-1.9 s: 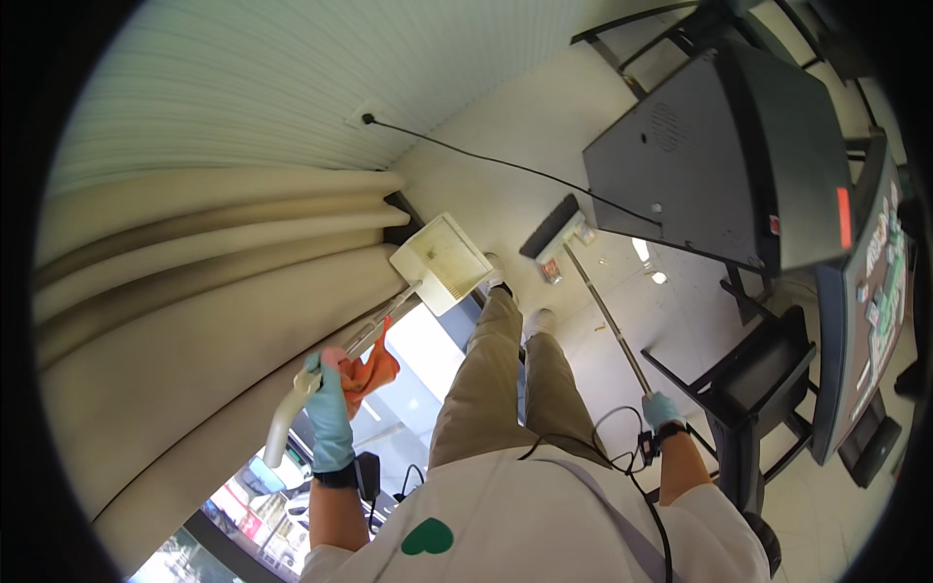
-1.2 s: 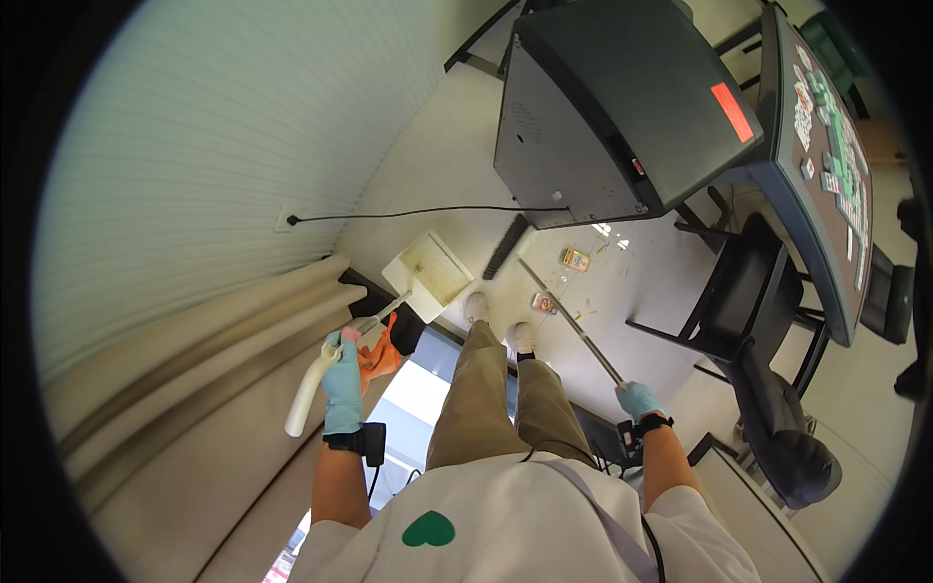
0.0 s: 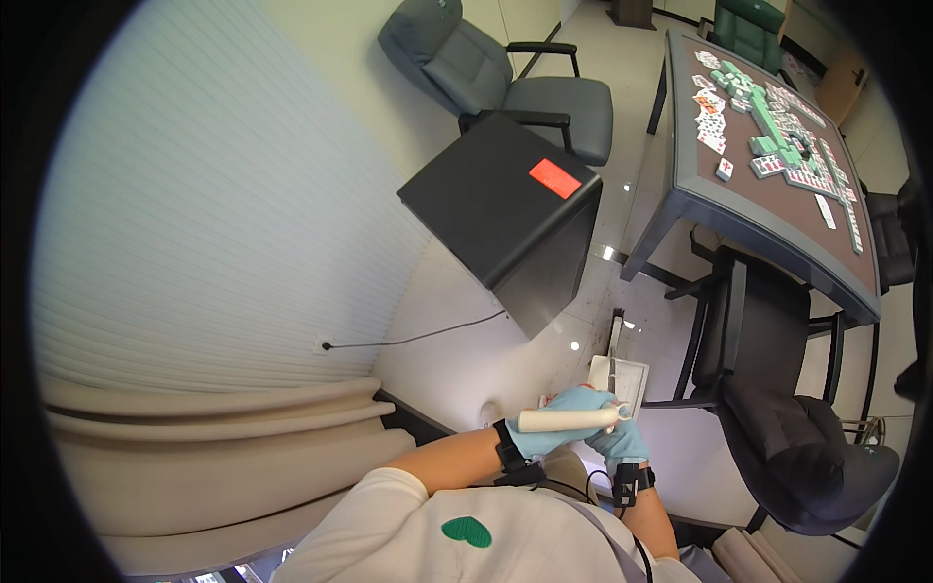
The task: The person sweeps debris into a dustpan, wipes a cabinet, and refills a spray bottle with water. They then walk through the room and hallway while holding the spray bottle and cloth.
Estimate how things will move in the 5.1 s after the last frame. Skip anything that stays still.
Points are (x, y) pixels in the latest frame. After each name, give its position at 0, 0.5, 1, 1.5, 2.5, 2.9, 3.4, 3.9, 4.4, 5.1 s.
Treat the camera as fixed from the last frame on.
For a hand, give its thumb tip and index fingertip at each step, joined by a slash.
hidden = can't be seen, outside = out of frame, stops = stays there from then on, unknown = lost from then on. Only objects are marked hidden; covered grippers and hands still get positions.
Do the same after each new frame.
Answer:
long-handled broom: (617, 332) (633, 317) (652, 313) (651, 316) (658, 305) (655, 298) (655, 300) (642, 303) (621, 306) (636, 317)
white long-handled dustpan: (617, 385) (597, 365) (613, 356) (618, 357) (626, 347) (625, 333) (621, 333) (609, 342) (589, 348) (602, 353)
orange cloth: (460, 303) (504, 190) (502, 161) (453, 252) (496, 241) (498, 306) (510, 287) (440, 188) (390, 220) (362, 228)
black water dispenser cabinet: (507, 219) (507, 219) (482, 231) (482, 251) (457, 275) (414, 285) (418, 281) (441, 281) (413, 314) (399, 314)
left hand: (618, 418)/(614, 414) (605, 221)/(610, 164) (568, 227)/(579, 200) (492, 325)/(519, 307) (539, 302)/(537, 302) (507, 333)/(511, 326) (524, 319)/(521, 317) (458, 188)/(429, 183) (389, 209)/(365, 225) (359, 218)/(337, 232)
right hand: (599, 405)/(590, 400) (628, 395)/(618, 394) (622, 394)/(613, 396) (616, 407)/(605, 405) (619, 412)/(607, 410) (618, 411)/(601, 406) (620, 408)/(603, 400) (624, 403)/(608, 401) (629, 397)/(612, 397) (625, 409)/(612, 407)

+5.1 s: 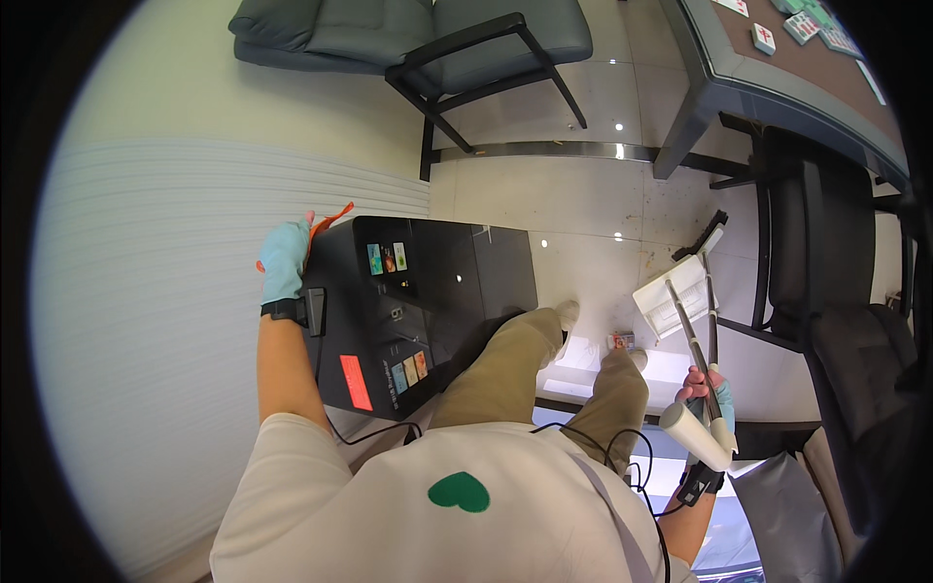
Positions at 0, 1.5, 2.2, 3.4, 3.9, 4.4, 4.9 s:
long-handled broom: (710, 239) (534, 119) (551, 106) (586, 167) (533, 144) (633, 96) (652, 211)
white long-handled dustpan: (675, 297) (575, 244) (524, 208) (524, 215) (543, 201) (556, 187) (581, 197)
orange cloth: (324, 223) (581, 298) (539, 248) (533, 255) (544, 250) (545, 230) (558, 262)
black water dispenser cabinet: (408, 303) (390, 315) stops
left hand: (314, 214)/(299, 240) (584, 290)/(576, 285) (567, 281)/(545, 274) (565, 286)/(546, 281) (562, 284)/(544, 275) (563, 264)/(545, 255) (558, 268)/(544, 262)
right hand: (717, 371)/(700, 373) (667, 283)/(663, 280) (642, 239)/(637, 217) (736, 301)/(724, 265) (689, 249)/(671, 224) (727, 243)/(723, 210) (733, 391)/(736, 358)

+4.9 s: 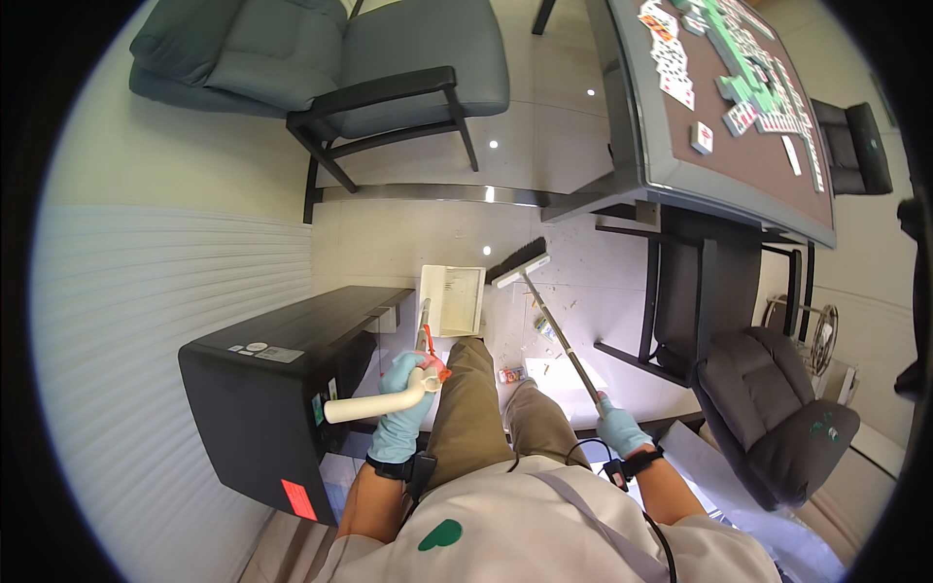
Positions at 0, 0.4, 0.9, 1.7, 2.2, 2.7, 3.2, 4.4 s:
long-handled broom: (520, 267) (593, 249) (616, 219) (616, 266) (590, 274) (641, 208) (632, 204) (570, 341)
white long-handled dustpan: (452, 300) (478, 328) (523, 332) (506, 317) (479, 320) (491, 320) (496, 315) (504, 403)
orange cloth: (436, 361) (454, 392) (466, 395) (465, 375) (466, 372) (472, 385) (470, 380) (467, 477)
left hand: (436, 366)/(424, 364) (441, 383)/(436, 380) (451, 391)/(442, 385) (454, 364)/(449, 360) (458, 364)/(451, 362) (461, 391)/(454, 387) (453, 395)/(448, 387) (448, 458)/(445, 455)
right hand: (603, 417)/(602, 389) (675, 418)/(674, 389) (608, 299)/(609, 298) (645, 414)/(651, 394) (646, 459)/(649, 440) (638, 326)/(651, 309) (629, 327)/(640, 315) (602, 472)/(607, 452)

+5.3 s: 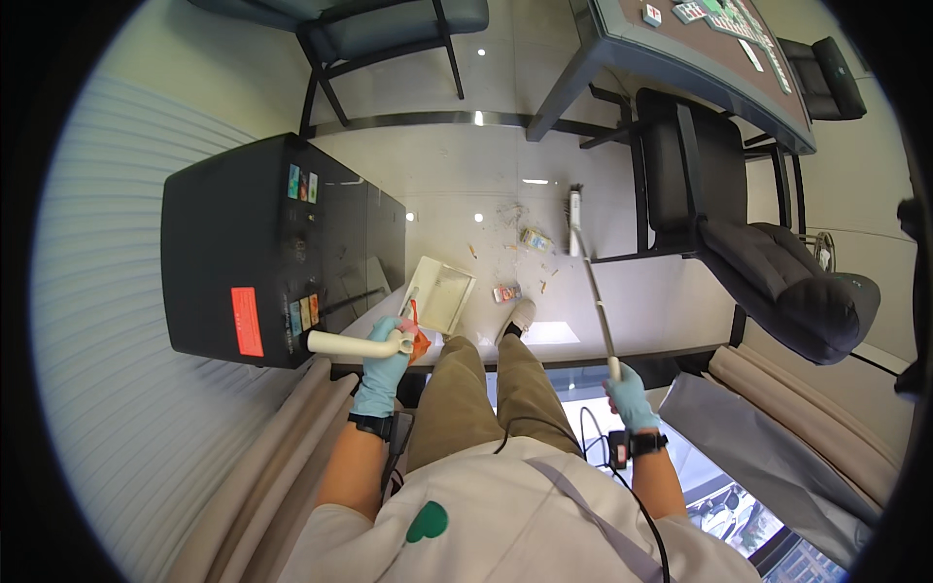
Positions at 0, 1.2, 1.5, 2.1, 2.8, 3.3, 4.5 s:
long-handled broom: (574, 222) (437, 186) (471, 224) (451, 246) (491, 220) (551, 213) (542, 280)
white long-handled dustpan: (437, 296) (470, 323) (485, 353) (470, 368) (464, 352) (469, 355) (591, 404)
orange cloth: (417, 343) (487, 416) (501, 420) (475, 411) (444, 405) (446, 398) (606, 456)
left hand: (407, 332)/(402, 328) (457, 417)/(451, 416) (474, 420)/(472, 422) (453, 406)/(452, 409) (426, 393)/(421, 387) (427, 384)/(425, 380) (575, 482)/(572, 479)
right hand: (607, 382)/(609, 364) (566, 237)/(556, 220) (641, 203)/(625, 195) (620, 249)/(606, 234) (639, 307)/(628, 288) (650, 301)/(650, 302) (648, 325)/(645, 325)

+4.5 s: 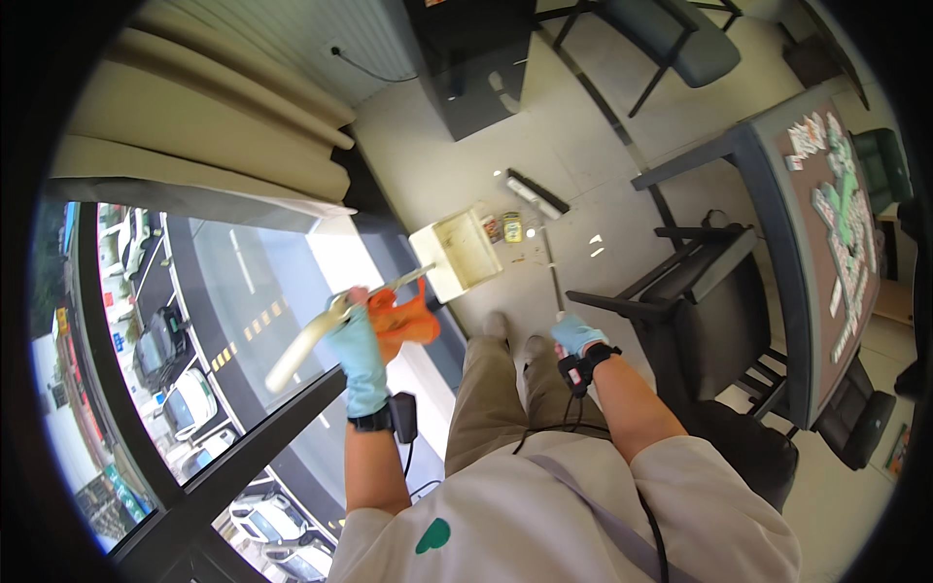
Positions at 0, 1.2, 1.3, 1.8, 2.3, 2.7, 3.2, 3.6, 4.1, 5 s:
long-handled broom: (535, 195) (508, 180) (509, 186) (495, 261) (531, 246) (478, 305) (483, 287) (543, 287) (523, 390) (552, 441)
white long-handled dustpan: (456, 255) (463, 310) (475, 316) (464, 324) (465, 320) (461, 326) (490, 373) (520, 403) (514, 414) (550, 466)
orange cloth: (404, 321) (462, 370) (482, 375) (481, 357) (474, 353) (474, 356) (501, 412) (529, 436) (528, 442) (556, 486)
small red pack: (491, 229) (491, 229) (491, 229) (480, 278) (473, 299) hidden hidden hidden hidden hidden
small yellow-green pack: (512, 227) (512, 227) (512, 227) (502, 282) (494, 293) hidden hidden hidden hidden hidden
left hand: (356, 291)/(358, 295) (432, 355)/(428, 357) (443, 360)/(442, 363) (459, 329)/(460, 332) (453, 325)/(454, 327) (454, 333)/(458, 339) (476, 395)/(479, 398) (506, 419)/(509, 416) (509, 425)/(510, 427) (537, 478)/(544, 478)
right hand: (557, 332)/(553, 333) (568, 280)/(576, 289) (572, 300)/(574, 305) (617, 373)/(620, 364) (578, 379)/(580, 385) (618, 425)/(623, 421) (602, 384)/(606, 377) (627, 411)/(631, 405) (643, 484)/(648, 485) (664, 496)/(670, 499)

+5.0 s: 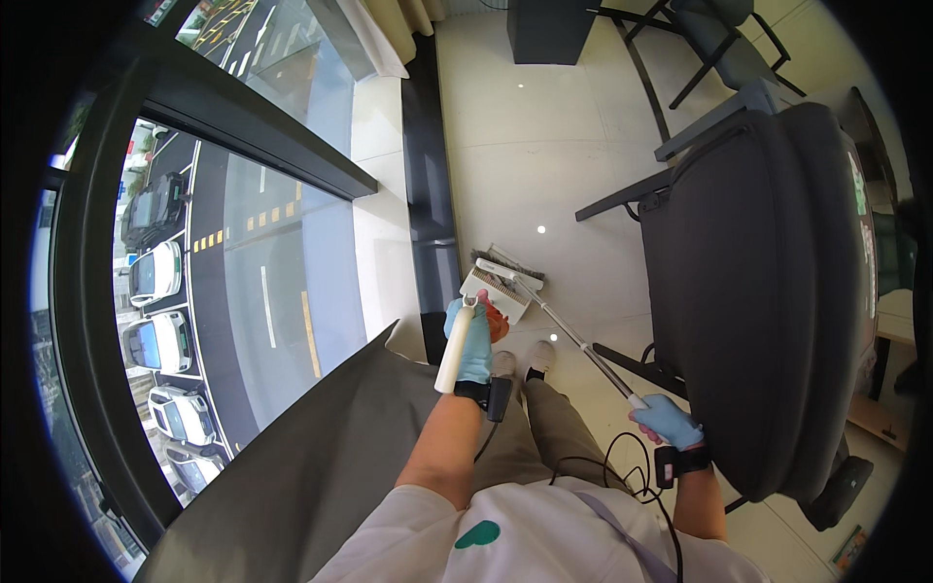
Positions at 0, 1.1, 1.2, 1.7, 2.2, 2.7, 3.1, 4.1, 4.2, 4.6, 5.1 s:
long-handled broom: (510, 273) (540, 266) (529, 307) (563, 349) (631, 425) (710, 469) (763, 397) (744, 376) (722, 391) (710, 418) (696, 436)
white long-handled dustpan: (500, 286) (517, 328) (517, 332) (532, 344) (585, 410) (638, 444) (684, 432) (705, 414) (701, 412) (691, 411) (691, 425)
orange cloth: (497, 324) (498, 362) (498, 361) (495, 378) (538, 417) (607, 441) (656, 438) (685, 424) (680, 423) (672, 417) (670, 433)
left hand: (478, 296)/(485, 304) (481, 328)/(488, 324) (479, 325)/(488, 320) (489, 357)/(484, 355) (554, 403)/(544, 402) (623, 424)/(617, 421) (672, 416)/(665, 419) (700, 409)/(690, 411) (696, 407)/(687, 407) (690, 397)/(681, 397) (688, 419)/(678, 418)
right hand: (632, 414)/(640, 423) (585, 396)/(589, 402) (594, 423)/(603, 430) (636, 516)/(639, 521) (623, 572)/(620, 575) (635, 556)/(630, 559) (685, 473)/(678, 474) (661, 449)/(654, 453) (646, 458)/(640, 463) (628, 500)/(620, 505) (607, 527)/(602, 534)

